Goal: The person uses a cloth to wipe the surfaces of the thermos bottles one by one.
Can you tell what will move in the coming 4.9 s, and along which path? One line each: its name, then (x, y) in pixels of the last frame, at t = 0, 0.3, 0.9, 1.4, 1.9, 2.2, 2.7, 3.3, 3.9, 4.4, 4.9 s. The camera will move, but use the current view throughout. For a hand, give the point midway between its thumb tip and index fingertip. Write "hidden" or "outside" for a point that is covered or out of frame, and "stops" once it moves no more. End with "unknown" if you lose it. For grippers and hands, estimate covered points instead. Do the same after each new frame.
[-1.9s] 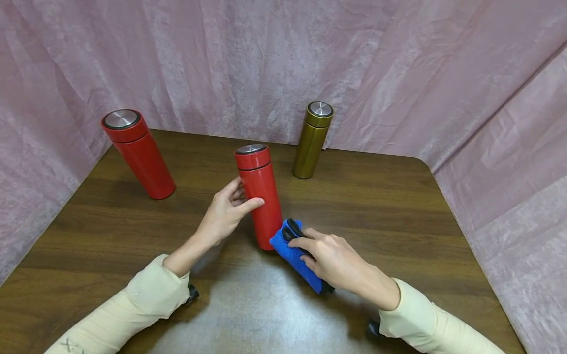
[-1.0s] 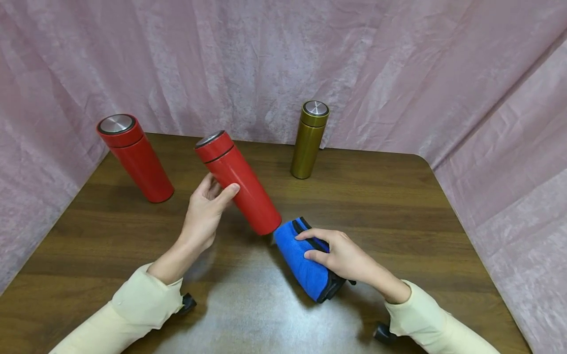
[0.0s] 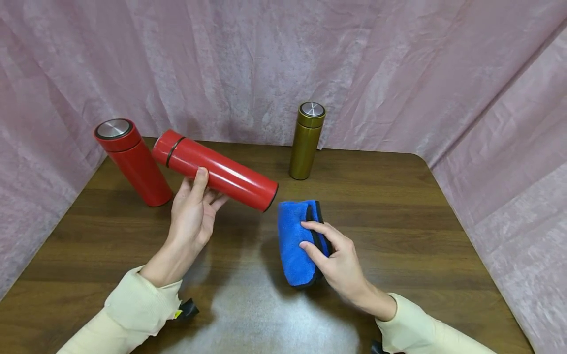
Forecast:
red thermos bottle: (217, 172) (222, 175) (223, 178) (222, 176) (222, 176) (222, 177) (223, 177) (226, 180) stops
blue cloth with black trim: (298, 242) (288, 231) (299, 208) (290, 224) (281, 245) (280, 247) (287, 231) (298, 210) (291, 230) (283, 245) (284, 245)
right hand: (299, 234) (289, 231) (300, 204) (289, 216) (280, 235) (280, 239) (287, 225) (298, 203) (289, 224) (282, 238) (282, 239)

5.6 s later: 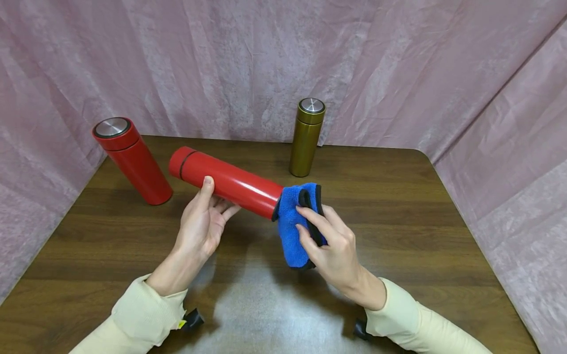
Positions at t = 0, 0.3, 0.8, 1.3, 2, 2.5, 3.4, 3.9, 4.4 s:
red thermos bottle: (228, 183) (227, 184) (222, 185) (191, 202) (124, 204) (113, 202) (94, 199) stops
blue cloth with black trim: (296, 224) (296, 222) (292, 235) (305, 247) (336, 231) (352, 222) (360, 218) (363, 216) (368, 213)
left hand: (214, 174) (214, 176) (207, 178) (179, 195) (116, 200) unknown
right hand: (294, 218) (294, 217) (287, 228) (298, 232) (331, 217) (348, 210) (358, 205) (362, 202) (367, 199)

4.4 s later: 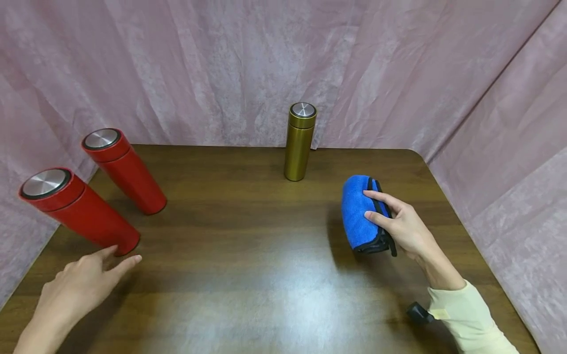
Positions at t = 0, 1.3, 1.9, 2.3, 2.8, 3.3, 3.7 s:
gold thermos bottle: (299, 143) (299, 143) (299, 143) (300, 141) (294, 143) (273, 155) (258, 178)
blue cloth with black trim: (362, 214) (369, 200) (369, 199) (372, 200) (374, 200) (373, 197) (370, 197)
right hand: (361, 200) (371, 186) (371, 185) (373, 186) (376, 186) (375, 182) (370, 183)

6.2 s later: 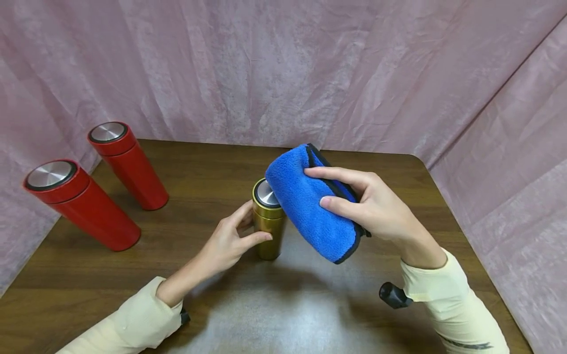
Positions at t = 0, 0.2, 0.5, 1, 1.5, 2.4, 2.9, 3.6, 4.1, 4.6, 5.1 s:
blue cloth with black trim: (313, 204) (312, 200) (321, 207) (324, 219) (309, 205) (323, 195) (327, 211) (302, 195) (314, 190) (326, 206) (308, 213)
right hand: (310, 187) (308, 184) (314, 191) (316, 204) (301, 190) (316, 181) (317, 195) (289, 179) (303, 174) (313, 189) (297, 193)

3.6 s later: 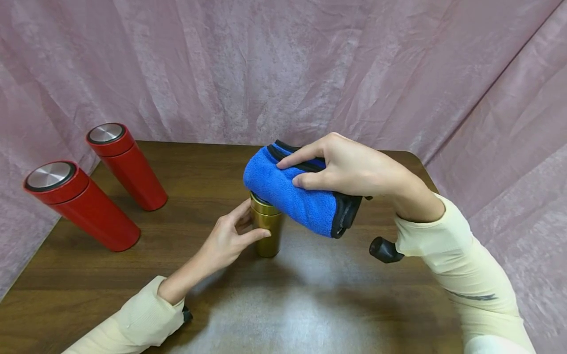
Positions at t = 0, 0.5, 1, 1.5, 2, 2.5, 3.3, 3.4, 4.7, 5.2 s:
blue cloth with black trim: (298, 191) (310, 186) (322, 202) (304, 208) (297, 190) (305, 176) (306, 187) (307, 189) (297, 232) (293, 245)
right hand: (285, 175) (299, 170) (308, 185) (293, 189) (285, 173) (295, 162) (305, 180) (304, 184) (291, 216) (288, 227)

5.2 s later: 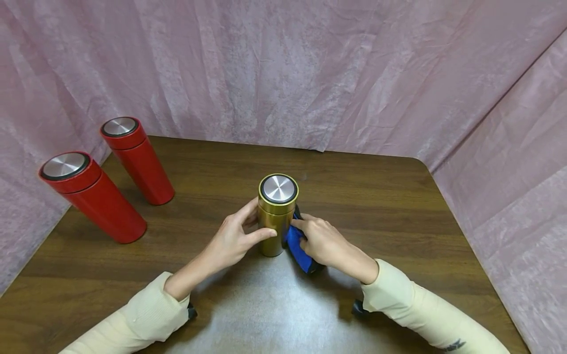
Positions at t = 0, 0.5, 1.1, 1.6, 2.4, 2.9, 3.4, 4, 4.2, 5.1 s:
blue cloth with black trim: (299, 246) (313, 227) (323, 198) (313, 201) (304, 224) (300, 237) (298, 248) stops
right hand: (294, 228) (301, 208) (318, 186) (311, 194) (301, 213) (297, 223) stops

